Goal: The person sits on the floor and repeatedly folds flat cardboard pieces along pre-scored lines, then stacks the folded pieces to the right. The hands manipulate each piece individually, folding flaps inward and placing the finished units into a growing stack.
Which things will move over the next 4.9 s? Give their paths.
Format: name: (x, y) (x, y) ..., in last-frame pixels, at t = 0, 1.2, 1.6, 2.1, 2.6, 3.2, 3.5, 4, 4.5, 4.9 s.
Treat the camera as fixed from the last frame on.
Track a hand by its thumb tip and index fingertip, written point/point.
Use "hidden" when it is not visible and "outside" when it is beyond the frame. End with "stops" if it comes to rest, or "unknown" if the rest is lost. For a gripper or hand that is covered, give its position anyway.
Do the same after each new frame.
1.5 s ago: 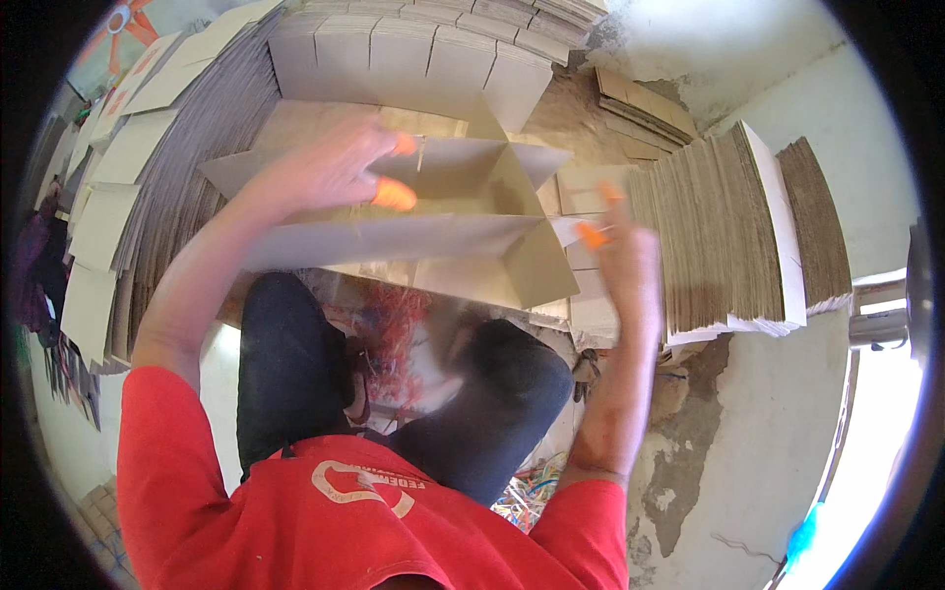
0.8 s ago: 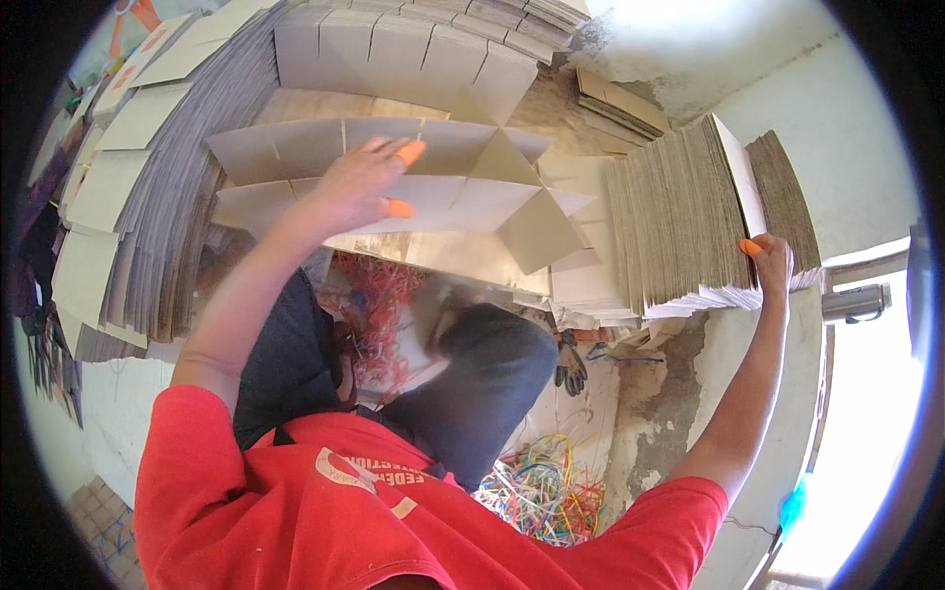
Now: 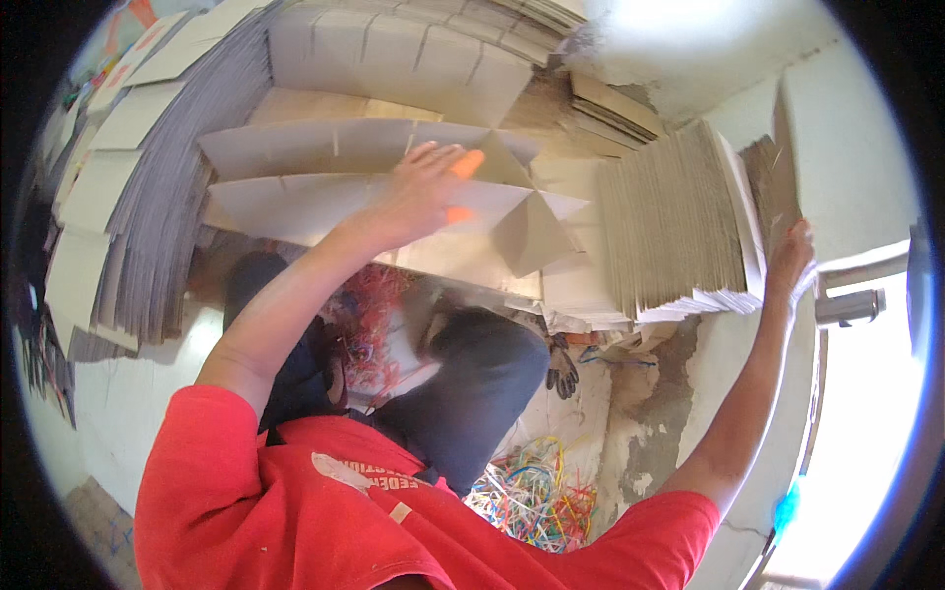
cardboard partition grid: (387, 184) (347, 181) (342, 180) (341, 177) (359, 175) (388, 192) (405, 184) (404, 185) (344, 187) (338, 189)
short slotted cardboard divider: (784, 177) (487, 131) (470, 137) (449, 144) (453, 150) (452, 191) stops
short slotted cardboard divider: hidden hidden hidden hidden hidden (728, 198) (730, 195) (771, 152) (406, 119) (361, 126)
left hand: (464, 212)/(476, 154) (391, 193)/(393, 184) (390, 191)/(391, 186) (398, 184)/(397, 180) (367, 130)/(369, 124) (388, 132)/(391, 108) (335, 159)/(338, 128) (314, 194)/(313, 163) (345, 194)/(350, 184) (349, 192)/(350, 187)
right hand: (793, 233)/(796, 222) (574, 169)/(574, 122) (548, 159)/(544, 116) (505, 193)/(500, 127) (503, 211)/(499, 144) (523, 210)/(530, 165) (728, 237)/(763, 232) (779, 213)/(782, 205) (528, 119)/(534, 90) (473, 112)/(478, 86)

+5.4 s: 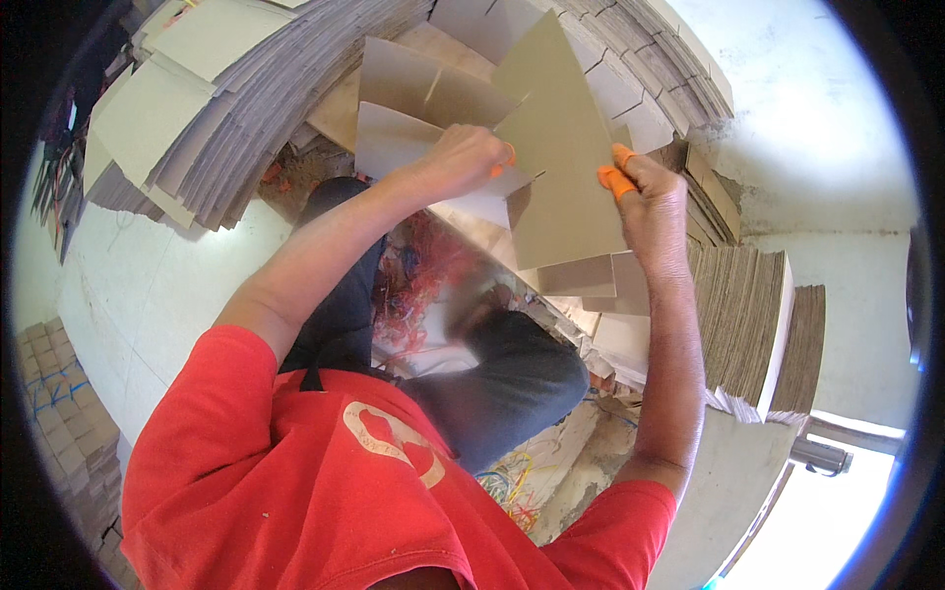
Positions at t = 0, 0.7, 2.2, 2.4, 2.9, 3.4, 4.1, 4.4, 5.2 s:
cardboard partition grid: (480, 159) (527, 190) (450, 144) (445, 145) (477, 159) (511, 166) (479, 184) (602, 120) outside
short slotted cardboard divider: (561, 150) (507, 244) (507, 244) (507, 244) (507, 244) (507, 244) hidden hidden hidden
short slotted cardboard divider: hidden (785, 329) (517, 93) (505, 94) (467, 111) (438, 136) hidden hidden hidden
left hand: (496, 167)/(504, 163) (483, 180)/(517, 139) (419, 143)/(423, 130) (421, 141)/(421, 131) (423, 139)/(427, 127) (422, 132)/(445, 100) (461, 123)/(493, 111) (590, 113)/(604, 104) (390, 34)/(376, 7)
right hand: (607, 170)/(615, 148) (748, 316)/(784, 313) (577, 141)/(614, 95) (565, 138)/(598, 92) (510, 143)/(527, 93) (450, 195)/(460, 186) (532, 200)/(539, 191) (654, 232)/(676, 205) (751, 366)/(752, 372)

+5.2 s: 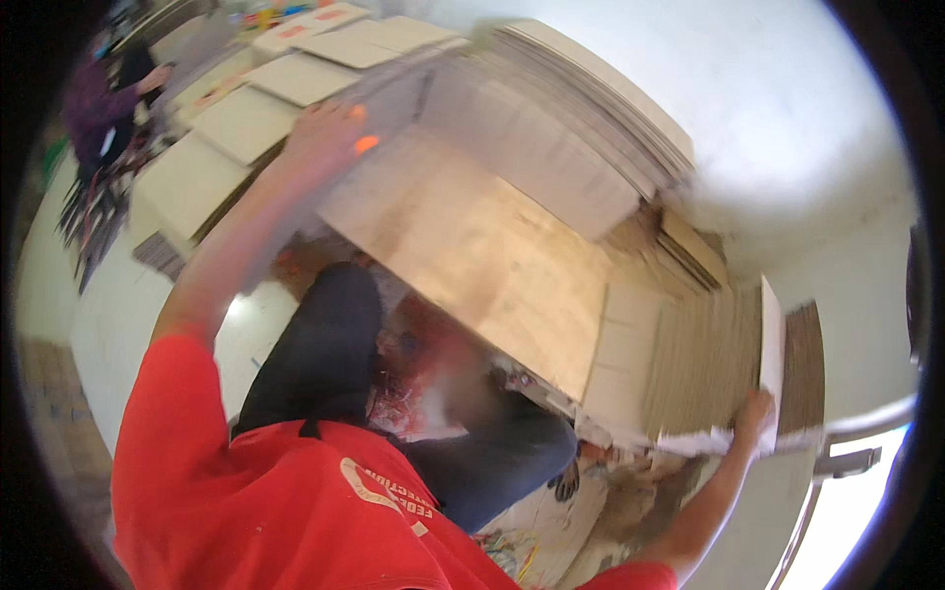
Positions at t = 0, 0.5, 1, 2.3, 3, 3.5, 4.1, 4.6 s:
short slotted cardboard divider: (771, 354) (776, 271) (672, 207) (642, 202) (635, 211) (643, 209) (635, 196) (633, 206)
long slotted cardboard strip: (524, 147) (524, 147) (524, 147) (527, 178) (546, 226) (537, 238) (544, 245) (537, 264)
left hand: (370, 138)/(358, 116) (413, 206)/(414, 177) (534, 171)/(550, 145) (561, 189)/(565, 190) (578, 236)/(584, 232) (580, 207)/(584, 189) (563, 151)/(570, 147) (563, 158)/(578, 157)
right hand: (751, 394)/(753, 400) (773, 310)/(790, 296) (653, 265)/(691, 253) (638, 257)/(668, 236) (613, 268)/(646, 238) (623, 264)/(641, 252) (617, 265)/(634, 250) (623, 267)/(642, 249)

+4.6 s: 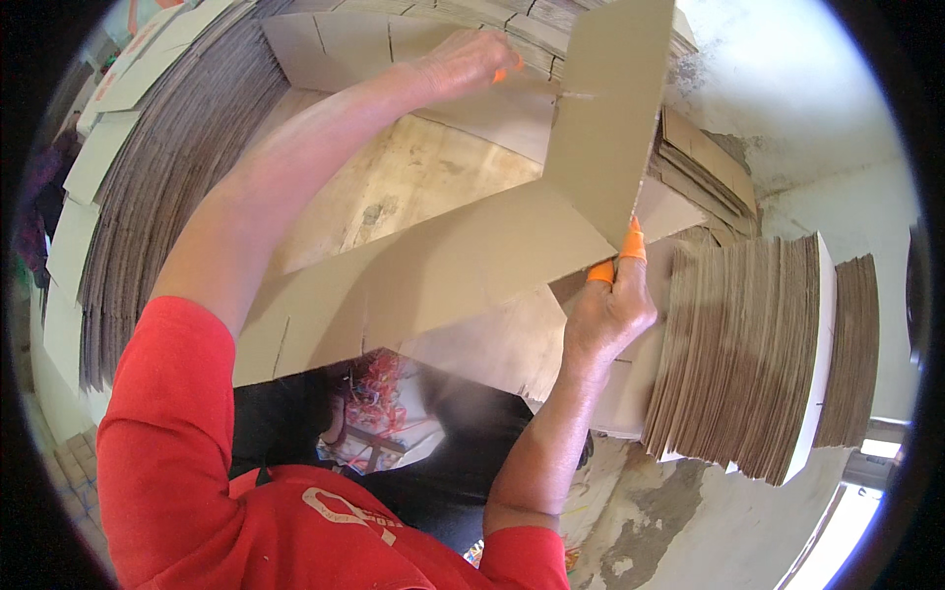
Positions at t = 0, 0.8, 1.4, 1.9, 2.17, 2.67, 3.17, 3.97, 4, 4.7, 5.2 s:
short slotted cardboard divider: (608, 140) (540, 294) (543, 316) stops
long slotted cardboard strip: (450, 268) (390, 343) (381, 322) (387, 338) (391, 341) (370, 354) (316, 332) (328, 340) (328, 340) (328, 340) (374, 348)
long slotted cardboard strip: (443, 81) (400, 231) (378, 231) (378, 231) (378, 231) (378, 231) (378, 231) (347, 216) (348, 217) (360, 240) (261, 229)
short slotted cardboard divider: hidden (820, 366) (820, 366) (820, 351) (821, 370) (892, 382) (468, 427) (384, 401) (381, 402) (338, 513) (338, 513)
short slotted cardboard divider: hidden hidden hidden hidden hidden hidden hidden hidden hidden (812, 427) (827, 359)
left hand: (488, 71)/(513, 65) (469, 203)/(482, 169) (331, 282)/(336, 256) (345, 300)/(351, 280) (342, 300)/(350, 278) (366, 319)/(372, 280) (383, 312)/(388, 297) (386, 198)/(394, 185) (388, 199)/(396, 186) (369, 212)/(373, 165) (290, 291)/(287, 257)
right hand: (603, 247)/(634, 215) (586, 339)/(588, 281) (778, 404)/(825, 397) (795, 408)/(802, 412) (791, 388)/(795, 392) unknown

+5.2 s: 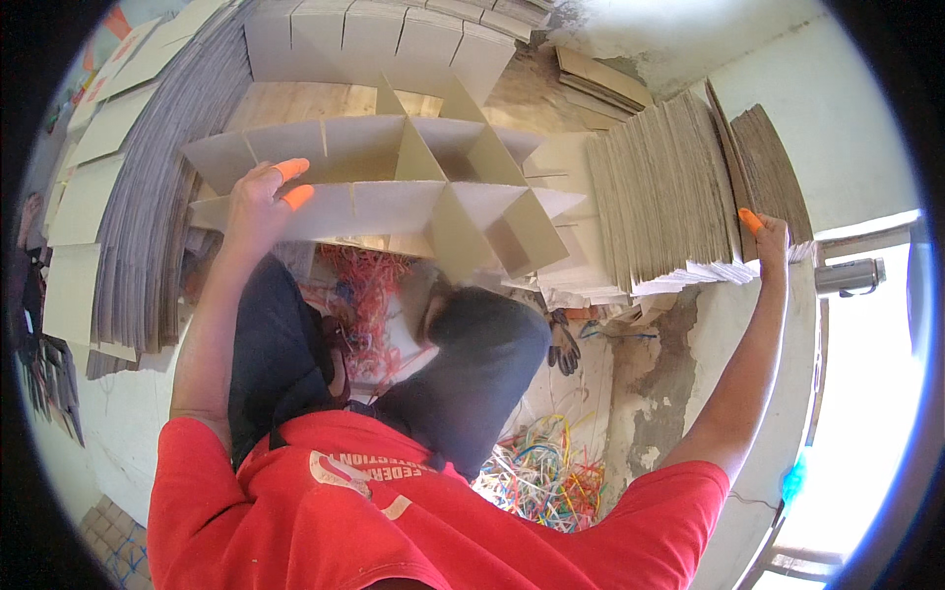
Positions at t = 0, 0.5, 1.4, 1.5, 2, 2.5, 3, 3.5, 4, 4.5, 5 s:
long slotted cardboard strip: (381, 208) (358, 209) (312, 217) (312, 217) (307, 218) (316, 215) (349, 209) (376, 201) (333, 210) (277, 224) (275, 218)
short slotted cardboard divider: (731, 162) (708, 48) (334, 132) (336, 129) (329, 134) (320, 160) (330, 189) (345, 253) stops
short slotted cardboard divider: hidden hidden hidden hidden hidden hidden (705, 169) (720, 159) (553, 49) (204, 161) (168, 184)
left hand: (305, 191)/(302, 163) (311, 207)/(303, 167) (331, 194)/(330, 186) (332, 194)/(330, 186) (329, 192)/(329, 188) (334, 186)/(337, 176) (331, 189)/(332, 177) (295, 200)/(291, 159) (258, 202)/(249, 165) (259, 197)/(257, 186) (263, 187)/(262, 182)
right hand: (738, 213)/(744, 227) (746, 165)/(746, 149) (469, 151)/(468, 76) (467, 150)/(469, 75) (465, 156)/(464, 79) (403, 176)/(394, 117) (385, 224)/(389, 162) (724, 217)/(735, 220) (662, 93)/(665, 62) (371, 93)/(370, 67) (317, 130)/(321, 68)

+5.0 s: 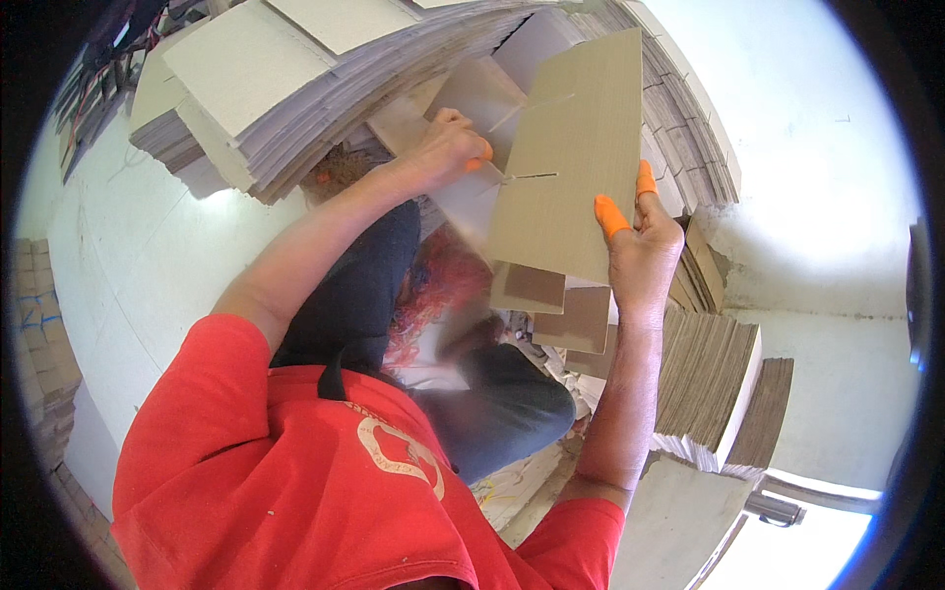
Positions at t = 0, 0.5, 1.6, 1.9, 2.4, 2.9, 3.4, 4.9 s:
short slotted cardboard divider: (625, 362) (625, 362) (625, 362) (625, 362) (631, 292) hidden hidden hidden
long slotted cardboard strip: (472, 199) (470, 198) (470, 198) (533, 234) (533, 222) hidden hidden hidden
long slotted cardboard strip: (487, 100) (487, 100) (487, 100) (487, 100) (560, 178) hidden hidden hidden
short slotted cardboard divider: (576, 317) (576, 317) (576, 317) (576, 317) (595, 266) hidden hidden hidden
short slotted cardboard divider: (529, 288) (529, 288) (529, 288) (529, 288) (550, 238) hidden hidden hidden
short slotted cardboard divider: (570, 162) (567, 151) (532, 153) (498, 174) (513, 186) hidden hidden hidden
short slotted cardboard divider: hidden hidden hidden hidden (744, 394) (744, 394) (744, 394) (672, 222)
left hand: (478, 164)/(482, 160) (477, 169)/(482, 162) (480, 162)/(486, 156) (480, 164)/(487, 156) (498, 178)/(559, 145) (561, 149)/(573, 150) outside (606, 180)/(600, 173)
right hand: (606, 205)/(639, 169) (605, 193)/(635, 157) (549, 180)/(575, 147) (491, 212)/(512, 184) (642, 252)/(657, 259) (594, 276)/(602, 269) (721, 389)/(746, 383) (685, 289)/(702, 283)

